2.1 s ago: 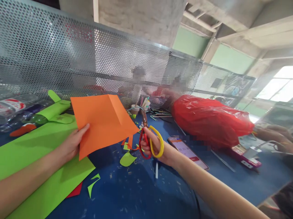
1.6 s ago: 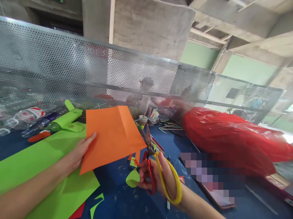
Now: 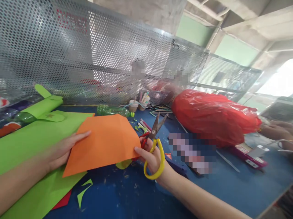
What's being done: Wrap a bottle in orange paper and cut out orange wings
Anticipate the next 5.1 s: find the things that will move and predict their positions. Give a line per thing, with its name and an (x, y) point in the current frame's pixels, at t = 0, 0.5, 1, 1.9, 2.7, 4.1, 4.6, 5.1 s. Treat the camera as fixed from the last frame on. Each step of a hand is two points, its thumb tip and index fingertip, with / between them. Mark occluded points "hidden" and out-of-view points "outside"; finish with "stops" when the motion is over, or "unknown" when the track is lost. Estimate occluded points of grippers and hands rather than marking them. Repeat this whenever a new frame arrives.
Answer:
orange paper sheet: (105, 141) (101, 146) (107, 144) (109, 133) (90, 108) (98, 110) stops
scissors with red and yellow handles: (152, 143) (148, 145) (149, 143) (152, 140) (143, 151) stops
left hand: (93, 137)/(97, 135) (93, 137)/(96, 132) (96, 135)/(97, 130) (97, 135)/(98, 131) (80, 117)/(82, 110) (84, 117)/(90, 113) stops
right hand: (134, 147)/(139, 143) (133, 149)/(134, 150) unknown

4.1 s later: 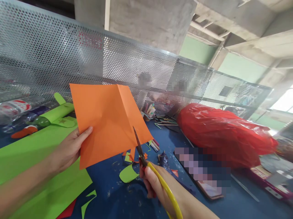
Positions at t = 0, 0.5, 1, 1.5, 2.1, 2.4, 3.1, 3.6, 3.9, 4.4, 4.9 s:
orange paper sheet: (108, 120) (108, 120) (108, 120) (107, 120) (107, 120) (108, 120) (109, 123) (108, 124) (110, 125) stops
left hand: (95, 125)/(100, 122) (95, 125)/(99, 122) (94, 126)/(98, 121) (94, 126)/(98, 122) (94, 126)/(98, 121) (94, 125)/(98, 121) (95, 126)/(99, 123) (97, 127)/(101, 126) (98, 128)/(102, 126) stops
right hand: (142, 166)/(145, 183) (142, 165)/(143, 181) (144, 164)/(144, 180) (144, 163)/(144, 182) (143, 165)/(147, 182) (144, 164)/(146, 182) (144, 165)/(144, 184) (148, 170)/(140, 187) (150, 168)/(136, 180) (147, 170)/(141, 180) (147, 171)/(143, 181)

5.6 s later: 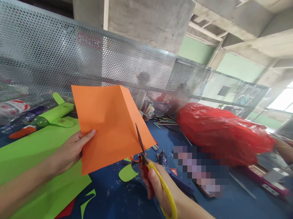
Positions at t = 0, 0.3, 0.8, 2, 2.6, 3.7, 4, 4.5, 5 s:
orange paper sheet: (110, 125) (110, 125) (110, 125) (110, 125) (110, 128) (112, 134) stops
left hand: (97, 129)/(102, 126) (98, 128)/(102, 126) (97, 128)/(102, 125) (98, 129)/(103, 126) (100, 133)/(104, 130) (101, 137)/(105, 134) stops
right hand: (148, 169)/(144, 178) (148, 166)/(145, 178) (146, 165)/(146, 179) (144, 164)/(142, 179) (148, 171)/(136, 178) (148, 166)/(143, 180) (149, 165)/(144, 181) (149, 166)/(145, 183) (150, 162)/(145, 179)

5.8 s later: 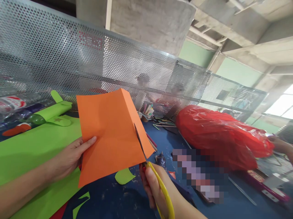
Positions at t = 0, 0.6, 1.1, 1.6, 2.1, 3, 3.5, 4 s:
orange paper sheet: (111, 133) (113, 138) (113, 138) (114, 138) (115, 138) (108, 135) (111, 142) hidden
left hand: (99, 136)/(104, 134) (101, 138)/(106, 137) (102, 139)/(107, 137) (103, 139)/(107, 137) (103, 139)/(107, 137) (101, 137)/(101, 133) (101, 142)/(103, 137) unknown
right hand: (144, 164)/(139, 179) (148, 164)/(131, 180) (147, 161)/(146, 185) (147, 163)/(141, 178) (146, 161)/(145, 183) (150, 153)/(133, 191) (152, 157)/(140, 193) (152, 161)/(140, 196)

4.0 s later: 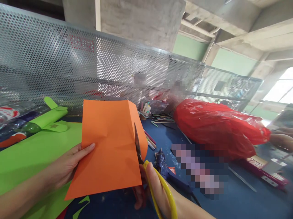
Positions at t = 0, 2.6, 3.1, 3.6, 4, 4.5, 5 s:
scissors with red and yellow handles: (143, 165) (147, 162) (145, 163) (146, 161) stops
right hand: (148, 159)/(139, 195) (146, 158)/(142, 181) (146, 160)/(128, 180) unknown

